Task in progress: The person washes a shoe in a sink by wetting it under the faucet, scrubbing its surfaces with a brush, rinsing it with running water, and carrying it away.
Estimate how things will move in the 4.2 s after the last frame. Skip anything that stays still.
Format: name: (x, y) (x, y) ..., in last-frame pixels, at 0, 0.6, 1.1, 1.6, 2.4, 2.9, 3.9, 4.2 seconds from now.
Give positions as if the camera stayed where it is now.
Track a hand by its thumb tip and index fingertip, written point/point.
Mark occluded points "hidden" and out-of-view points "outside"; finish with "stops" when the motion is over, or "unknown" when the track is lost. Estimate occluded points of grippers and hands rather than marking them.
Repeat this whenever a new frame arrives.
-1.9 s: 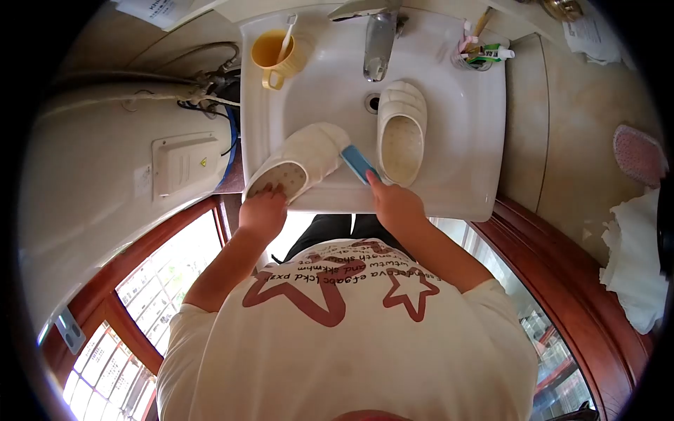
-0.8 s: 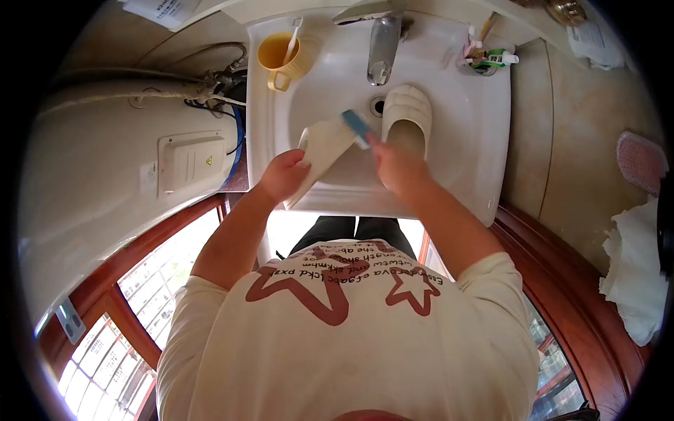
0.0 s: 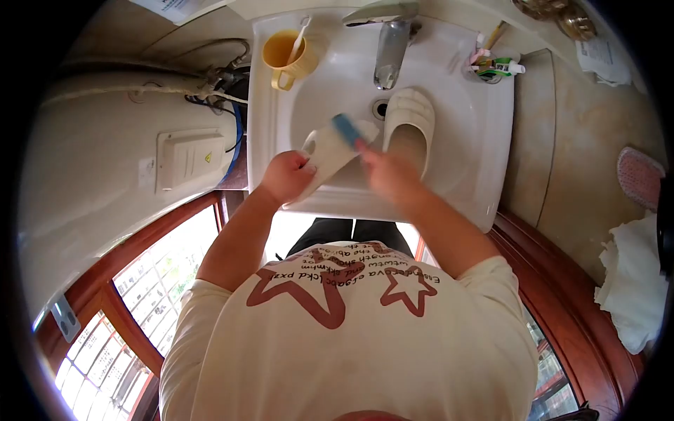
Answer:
cream clog slipper: (330, 156) (326, 152) (325, 149) (314, 153) (321, 153) (318, 155) (340, 154) (347, 138)
blue scrub brush: (350, 134) (370, 126) (321, 151) (350, 132) (292, 188) (356, 134) (379, 140) (408, 142)
left hand: (311, 168)/(307, 169) (304, 163)/(302, 165) (298, 156)/(302, 158) (279, 173)/(287, 169) (283, 176)/(291, 175) (282, 171)/(288, 171) (352, 200)/(343, 161) (387, 158)/(362, 149)
right hand: (368, 165)/(362, 158) (381, 152)/(379, 152) (349, 181)/(347, 176) (368, 159)/(361, 142) (336, 210)/(315, 194) (366, 168)/(363, 165) (404, 170)/(395, 148) (422, 181)/(417, 151)

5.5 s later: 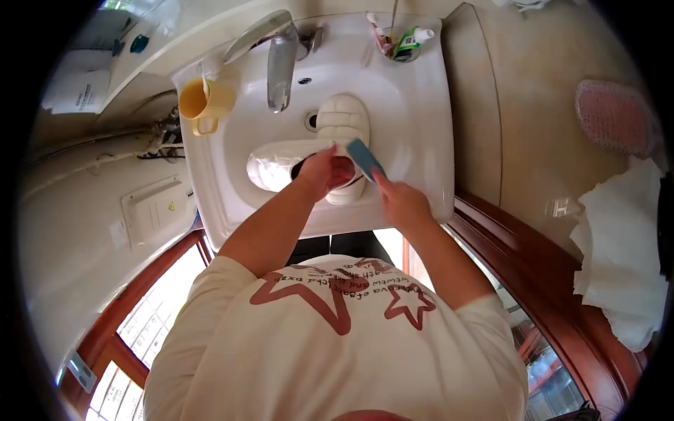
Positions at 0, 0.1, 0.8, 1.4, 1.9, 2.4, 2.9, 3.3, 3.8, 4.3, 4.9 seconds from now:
cream clog slipper: (296, 161) (297, 161) (300, 159) (302, 157) (300, 145) (312, 155) (314, 151) (312, 152) (301, 156) (287, 196) (249, 166)
blue scrub brush: (365, 161) (351, 141) (365, 163) (389, 183) (393, 169) (377, 143) (372, 114) (377, 115) (372, 125) (338, 159) (293, 147)
left hand: (333, 146)/(346, 158) (333, 144)/(348, 160) (334, 145)/(348, 162) (336, 142)/(349, 157) (315, 178)/(312, 170) (352, 151)/(349, 151) (352, 144)/(355, 139) (358, 145)/(360, 143) (351, 154)/(349, 151) (294, 237)/(276, 234) (268, 205)/(264, 190)
right hand: (389, 198)/(381, 176) (371, 173)/(362, 151) (383, 199)/(375, 174) (404, 208)/(398, 189) (405, 202)/(404, 178) (375, 181)/(377, 157) (369, 145)/(375, 125) (371, 153)/(379, 132) (375, 154)/(379, 133) (364, 184)/(352, 157) (314, 171)/(305, 145)

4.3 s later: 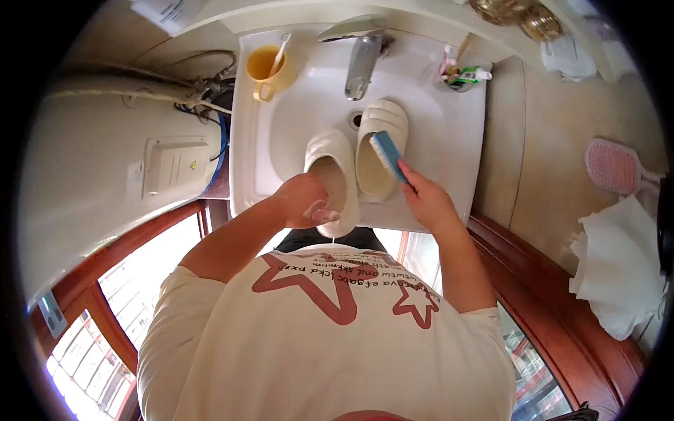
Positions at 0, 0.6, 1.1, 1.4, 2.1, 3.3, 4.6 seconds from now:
cream clog slipper: (331, 179) (298, 143) (313, 149) (319, 148) (347, 135) (283, 157) (296, 159)
blue scrub brush: (389, 157) (350, 136) (380, 136) (383, 135) (384, 150) (351, 156) (345, 147)
left hand: (328, 218)/(311, 212) (308, 183)/(306, 169) (304, 163)/(307, 156) (277, 144)/(302, 137) (355, 166)/(350, 110) (276, 181)/(244, 140) (274, 181)/(264, 160)
right hand: (406, 184)/(402, 159) (365, 162)/(361, 137) (385, 165)/(389, 145) (388, 177)/(393, 147) (392, 189)/(393, 161) (372, 189)/(365, 162) (359, 170)/(356, 151)

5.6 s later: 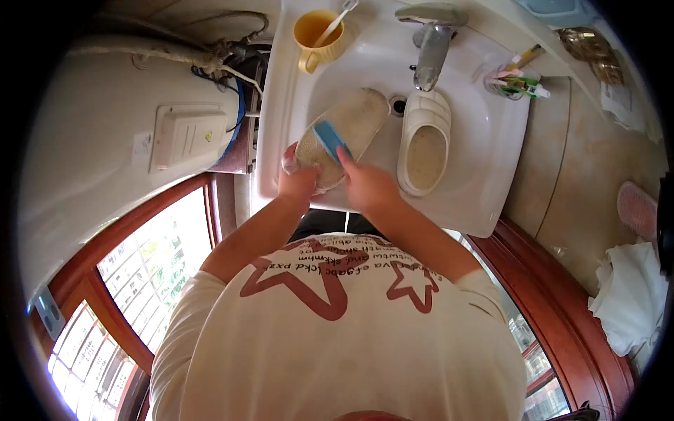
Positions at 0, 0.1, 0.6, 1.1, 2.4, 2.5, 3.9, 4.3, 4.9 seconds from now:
blue scrub brush: (333, 143) (347, 150) (369, 131) (377, 111) (363, 132) (375, 107) (363, 122) (361, 131) (326, 153)
left hand: (320, 169)/(301, 146) (323, 169)/(305, 144) (328, 172)/(311, 149) (330, 173)/(312, 147) (327, 174)/(310, 148) (326, 173)/(312, 144) (317, 166)/(307, 132) stops
right hand: (352, 172)/(342, 146) (363, 187)/(350, 161) (369, 164)/(376, 144) (375, 132)/(381, 120) (367, 161)/(372, 140) (376, 129)/(383, 112) (375, 150)/(373, 129) (372, 163)/(367, 140) (343, 183)/(336, 162)

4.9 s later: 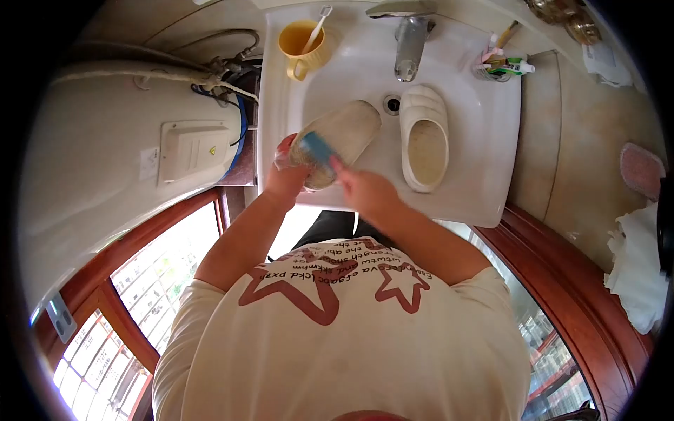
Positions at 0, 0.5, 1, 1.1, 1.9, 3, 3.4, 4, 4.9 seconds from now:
cream clog slipper: (336, 142) (338, 133) (351, 137) (355, 136) (363, 131) (296, 153) (306, 169) (306, 175) (304, 180)
blue scrub brush: (320, 153) (327, 144) (338, 143) (350, 150) (358, 169) (346, 131) (351, 134) (332, 123) (335, 129)
left hand: (311, 168)/(300, 136) (293, 141)/(304, 141) (312, 137)/(325, 142) (320, 135)/(333, 141) (328, 130)/(339, 138) (261, 162)/(254, 118) (326, 194)/(316, 140) (329, 200)/(322, 155) (330, 200)/(322, 156)
right hand: (338, 180)/(331, 161) (347, 168)/(335, 143) (358, 171)/(352, 148) (371, 181)/(362, 156) (385, 194)/(374, 171) (360, 155)/(357, 137) (362, 161)/(357, 143) (343, 142)/(339, 126) (348, 145)/(344, 129)

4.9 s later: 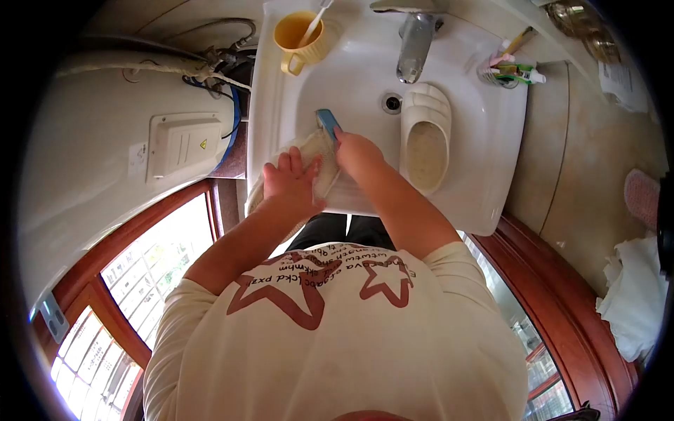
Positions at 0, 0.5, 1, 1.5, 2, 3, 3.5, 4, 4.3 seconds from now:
cream clog slipper: (295, 181) (298, 180) (298, 181) (299, 179) (298, 179) (302, 171) (343, 153) (334, 155) (333, 154)
blue scrub brush: (330, 127) (339, 132) (343, 136) (345, 143) (348, 153) (367, 119) (417, 148) (349, 166) (387, 152)
left hand: (321, 202)/(315, 156) (324, 205)/(317, 157) (320, 204)/(316, 158) (323, 205)/(319, 157) (323, 203)/(318, 154) (324, 195)/(320, 142) (343, 128)/(350, 135) (315, 199)/(309, 133) (290, 189)/(295, 139)
right hand: (342, 145)/(340, 127) (348, 150)/(345, 138) (350, 153)/(347, 144) (356, 167)/(353, 153) (360, 176)/(356, 161) (378, 143)/(371, 124) (422, 179)/(423, 152) (371, 188)/(358, 162) (414, 174)/(400, 149)

